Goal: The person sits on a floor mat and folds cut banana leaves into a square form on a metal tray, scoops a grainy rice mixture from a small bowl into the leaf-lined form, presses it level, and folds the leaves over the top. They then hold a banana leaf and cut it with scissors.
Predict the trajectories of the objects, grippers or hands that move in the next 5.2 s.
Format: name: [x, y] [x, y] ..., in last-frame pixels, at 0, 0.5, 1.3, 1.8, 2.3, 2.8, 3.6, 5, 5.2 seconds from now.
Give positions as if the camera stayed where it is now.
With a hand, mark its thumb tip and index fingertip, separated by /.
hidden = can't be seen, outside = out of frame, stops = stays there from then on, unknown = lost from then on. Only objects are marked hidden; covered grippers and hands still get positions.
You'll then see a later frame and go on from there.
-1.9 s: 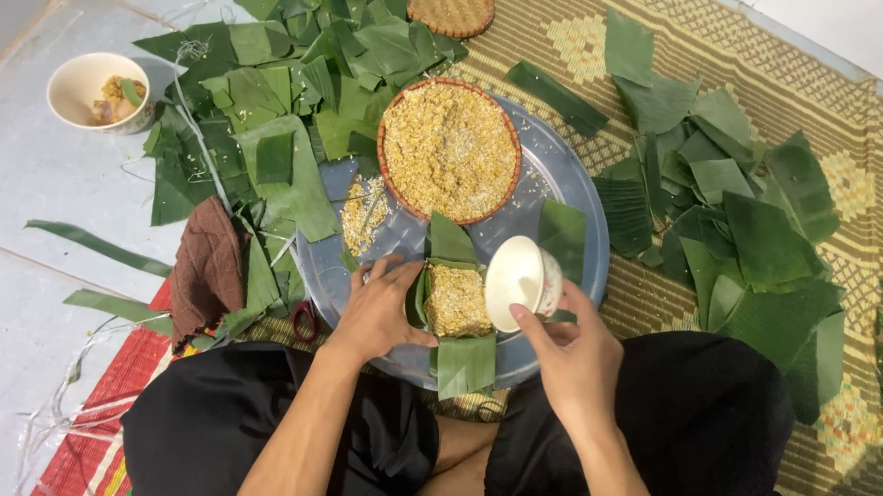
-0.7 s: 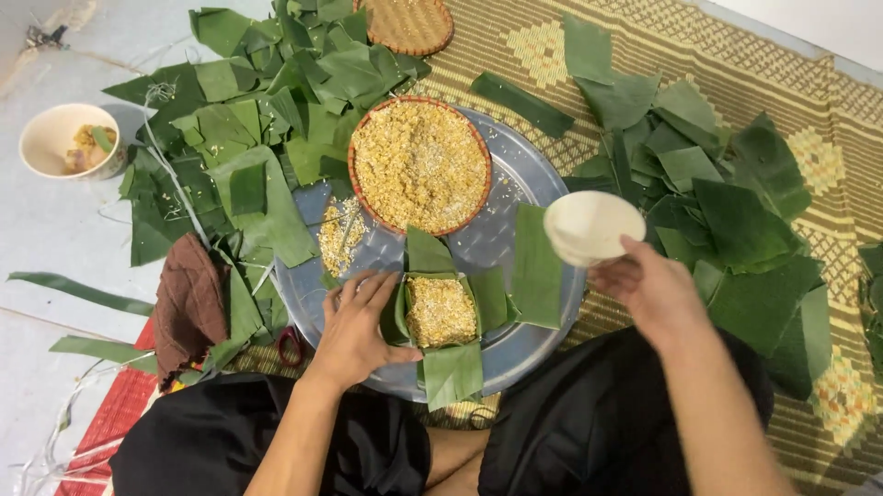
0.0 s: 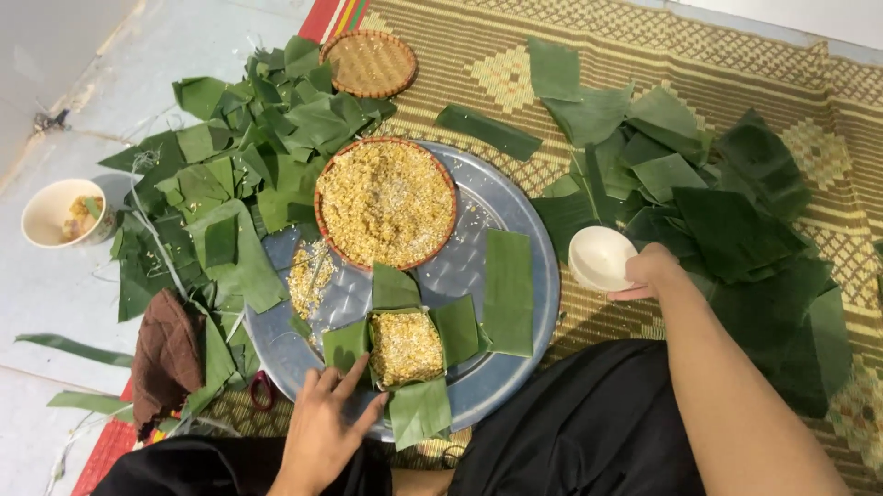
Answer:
pointed banana leaf piece: [568, 219] [568, 219] [575, 183] [591, 194] [214, 405] [60, 386] [1, 395] stops
white plastic string: [168, 269] [168, 269] [168, 269] [168, 269] [168, 269] [168, 269] [168, 269] [168, 269] [205, 318]
left hand: [383, 399]/[361, 357] [409, 391]/[375, 358] [367, 404]/[345, 381] [356, 396]/[331, 375] [223, 436]/[251, 419] [94, 418]/[126, 386] [60, 414]/[84, 378] [79, 410]/[88, 392] [77, 411]/[86, 394]
right hand: [636, 282]/[626, 273] [489, 311]/[484, 295] [605, 186]/[608, 195] [619, 172]/[635, 175] [318, 470]/[303, 468] [289, 364]/[297, 360] [324, 403]/[282, 375] [236, 377]/[266, 337] [230, 376]/[259, 359]

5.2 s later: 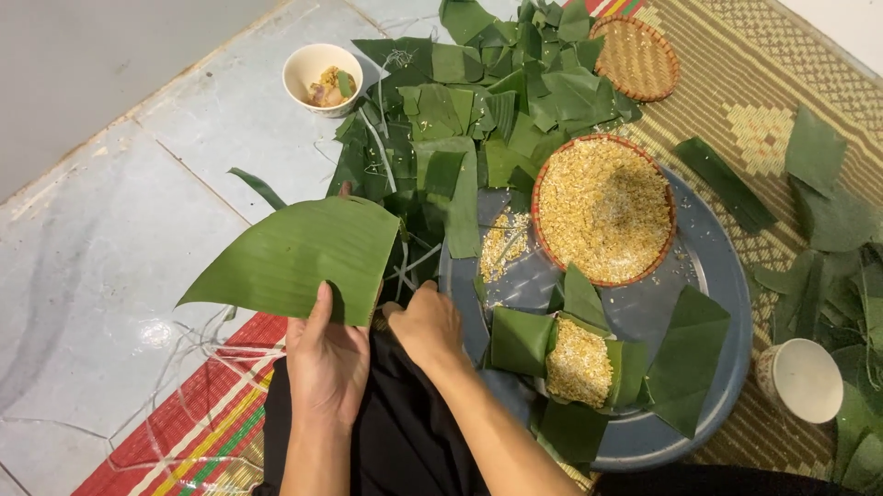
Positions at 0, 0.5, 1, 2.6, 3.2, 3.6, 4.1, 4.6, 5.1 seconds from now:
pointed banana leaf piece: [308, 259] [303, 257] [315, 257] [367, 293] [411, 281] [402, 280] stops
red-handled scissors: hidden hidden [479, 392] [531, 451] [482, 396] [489, 350] [481, 345] [481, 341] [473, 322]
white plastic string: [400, 248] [394, 256] [487, 378] [508, 337] [502, 316] [489, 310] [491, 308] [489, 307] [482, 300]
left hand: [320, 291]/[322, 276] [318, 291]/[322, 270] [320, 294]/[325, 274] [356, 309]/[362, 292] [392, 297]/[388, 295] [387, 300]/[385, 291] [387, 298]/[377, 287] stops
right hand: [394, 309]/[419, 305] [382, 329]/[385, 320] [490, 414]/[470, 409] outside/[522, 465] [452, 437]/[467, 372] [463, 369]/[465, 328] [457, 383]/[464, 335] [450, 382]/[466, 331] [442, 362]/[459, 321]

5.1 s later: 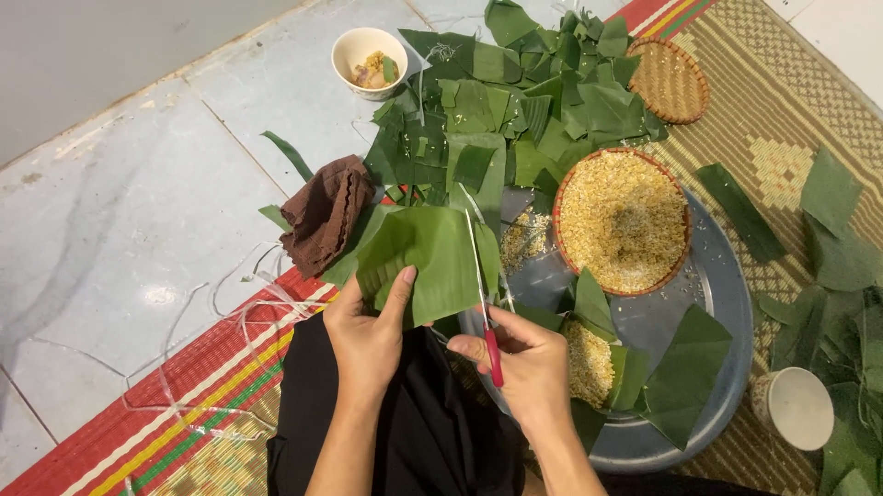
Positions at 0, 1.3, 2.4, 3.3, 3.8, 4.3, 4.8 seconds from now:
pointed banana leaf piece: [425, 259] [406, 253] [412, 259] [410, 257] [409, 259] [407, 263] [384, 237]
red-handled scissors: [486, 314] [459, 349] [459, 332] [462, 321] [462, 310] [468, 310] [506, 323]
left hand: [407, 276]/[398, 264] [410, 274]/[387, 257] [415, 280]/[392, 258] [425, 284]/[403, 264] [429, 288]/[412, 270] [431, 289]/[414, 271] [383, 271]/[387, 248]
right hand: [452, 348]/[471, 312] [424, 383]/[442, 333] [423, 366]/[447, 325] [428, 355]/[450, 323] [425, 344]/[448, 340] [429, 344]/[454, 332] [471, 347]/[491, 344]

